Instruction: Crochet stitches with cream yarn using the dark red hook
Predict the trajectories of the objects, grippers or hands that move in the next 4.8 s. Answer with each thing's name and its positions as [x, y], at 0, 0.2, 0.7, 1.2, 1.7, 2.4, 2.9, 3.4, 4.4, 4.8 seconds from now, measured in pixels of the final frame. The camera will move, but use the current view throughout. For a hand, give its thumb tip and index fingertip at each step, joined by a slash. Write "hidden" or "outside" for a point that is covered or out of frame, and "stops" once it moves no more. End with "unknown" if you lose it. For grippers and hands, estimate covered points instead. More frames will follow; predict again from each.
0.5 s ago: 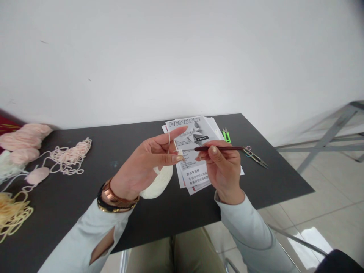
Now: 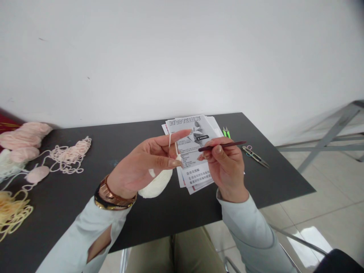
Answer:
dark red crochet hook: [215, 147] [216, 147] [200, 146] [200, 144] [200, 144] [219, 143] [224, 143] [227, 148] [197, 147] [203, 153]
cream yarn crochet piece: [179, 158] [179, 160] [180, 158] [187, 153] stops
left hand: [181, 163]/[190, 134] [180, 165]/[192, 136] [189, 159]/[193, 143] [193, 155]/[192, 135] [193, 155]/[189, 132] [190, 159]/[189, 143] [189, 160]/[190, 155] [189, 158]/[190, 149] [195, 158]/[188, 133] [195, 160]/[189, 133]
right hand: [216, 145]/[213, 144] [217, 145]/[215, 145] [203, 140]/[198, 142] [203, 139]/[197, 141] [204, 139]/[198, 141] [217, 140]/[211, 146] [221, 141]/[215, 145] [220, 146]/[215, 148] [200, 141]/[195, 142] [193, 154]/[191, 149]

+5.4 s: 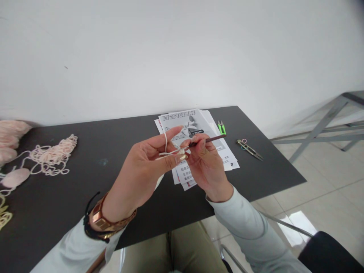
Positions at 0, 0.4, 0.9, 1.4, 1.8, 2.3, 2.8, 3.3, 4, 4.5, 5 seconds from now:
dark red crochet hook: [198, 143] [209, 141] [220, 140] [231, 160] [208, 192] [199, 186] [189, 189] [205, 160] [199, 172] [197, 142] [197, 142]
cream yarn crochet piece: [183, 152] [183, 154] [181, 153] [178, 151] [172, 149] [168, 146] [165, 144] [168, 140] [171, 143] [167, 139] [168, 140]
left hand: [186, 153]/[181, 129] [188, 156]/[187, 142] [187, 155]/[186, 150] [183, 151]/[179, 154] [172, 149]/[171, 130] [168, 145]/[167, 128] [163, 145]/[171, 143] [170, 142]/[170, 138] [171, 144]/[172, 134] [170, 140]/[168, 132] [174, 141]/[163, 116]
right hand: [200, 139]/[195, 141] [208, 138]/[198, 145] [217, 138]/[206, 145] [208, 158]/[197, 157] [184, 174]/[179, 171] [180, 169]/[177, 165] [177, 173]/[169, 164] [188, 152]/[185, 147] [182, 159]/[176, 153] [195, 139]/[192, 138] [195, 137]/[193, 141]

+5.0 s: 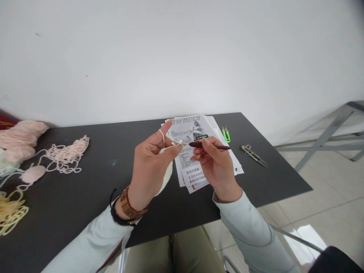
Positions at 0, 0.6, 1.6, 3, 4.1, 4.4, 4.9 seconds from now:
dark red crochet hook: [205, 146] [206, 164] [223, 160] [207, 138] [201, 142] [204, 141] [204, 142]
cream yarn crochet piece: [179, 143] [180, 140] hidden [185, 149] [179, 143] [180, 143] [177, 140]
right hand: [203, 141]/[201, 145] [195, 163]/[196, 155] [210, 155]/[208, 150] [206, 130]/[201, 137] [199, 134]/[198, 141] [205, 135]/[200, 138] [206, 135]/[200, 137]

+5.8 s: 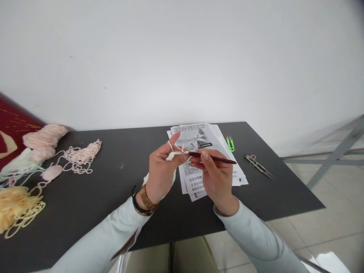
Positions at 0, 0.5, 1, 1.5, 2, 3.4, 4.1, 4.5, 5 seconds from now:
dark red crochet hook: [206, 157] [209, 151] [208, 151] [206, 150] [209, 149] [207, 153] [212, 157] [207, 154] [204, 152]
cream yarn crochet piece: [184, 152] [186, 152] [186, 153] [184, 155] [185, 150] [189, 156] [192, 156] [190, 154] [189, 156]
left hand: [189, 154]/[180, 133] [191, 154]/[184, 134] [193, 154]/[194, 142] [187, 147]/[189, 140] [187, 149]/[184, 131] [192, 157]/[184, 135] [194, 154]/[194, 134] [193, 157]/[187, 129] [193, 156]/[180, 126]
right hand: [203, 153]/[201, 151] [209, 147]/[204, 148] [202, 148]/[199, 147] [206, 145]/[200, 147] [208, 146]/[203, 146] [194, 153]/[198, 149] [192, 158]/[198, 154] [199, 151]/[196, 148] [200, 150]/[198, 147]

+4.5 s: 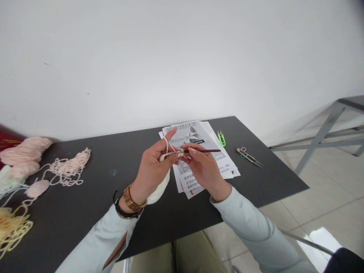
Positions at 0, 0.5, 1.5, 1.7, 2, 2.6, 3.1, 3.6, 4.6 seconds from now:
dark red crochet hook: [196, 151] [194, 149] [197, 158] [200, 154] [203, 150] [204, 151] [204, 154] [193, 151] [193, 150]
cream yarn crochet piece: [180, 153] [179, 154] [175, 154] [174, 154] [172, 155] [172, 163] [170, 169] [174, 164] [177, 161]
left hand: [183, 155]/[175, 128] [183, 154]/[168, 126] [177, 156]/[170, 127] [177, 157]/[170, 125] [175, 157]/[171, 125] [173, 167]/[177, 130] [169, 174]/[183, 140] [180, 166]/[181, 158] [181, 163]/[174, 128]
right hand: [188, 149]/[185, 146] [189, 148]/[188, 145] [189, 159]/[188, 154] [193, 154]/[193, 150] [198, 150]/[199, 146] [203, 152]/[202, 149] [204, 155]/[202, 153] [196, 147]/[191, 148] [192, 146]/[188, 148]

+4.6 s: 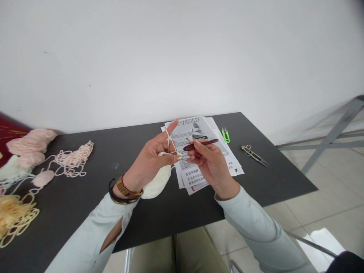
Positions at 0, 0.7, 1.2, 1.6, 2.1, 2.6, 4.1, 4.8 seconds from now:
dark red crochet hook: [196, 146] [196, 145] [199, 145] [198, 146] [196, 155] [193, 149] [196, 146] [198, 146]
left hand: [182, 158]/[176, 122] [184, 156]/[177, 122] [185, 155]/[180, 126] [186, 155]/[181, 126] [182, 156]/[184, 131] unknown
right hand: [195, 140]/[190, 143] [194, 142]/[192, 142] [195, 142]/[194, 141] [192, 145]/[191, 144] [184, 156]/[186, 154] [188, 147]/[188, 146] [184, 150]/[186, 146] [185, 150]/[189, 145]

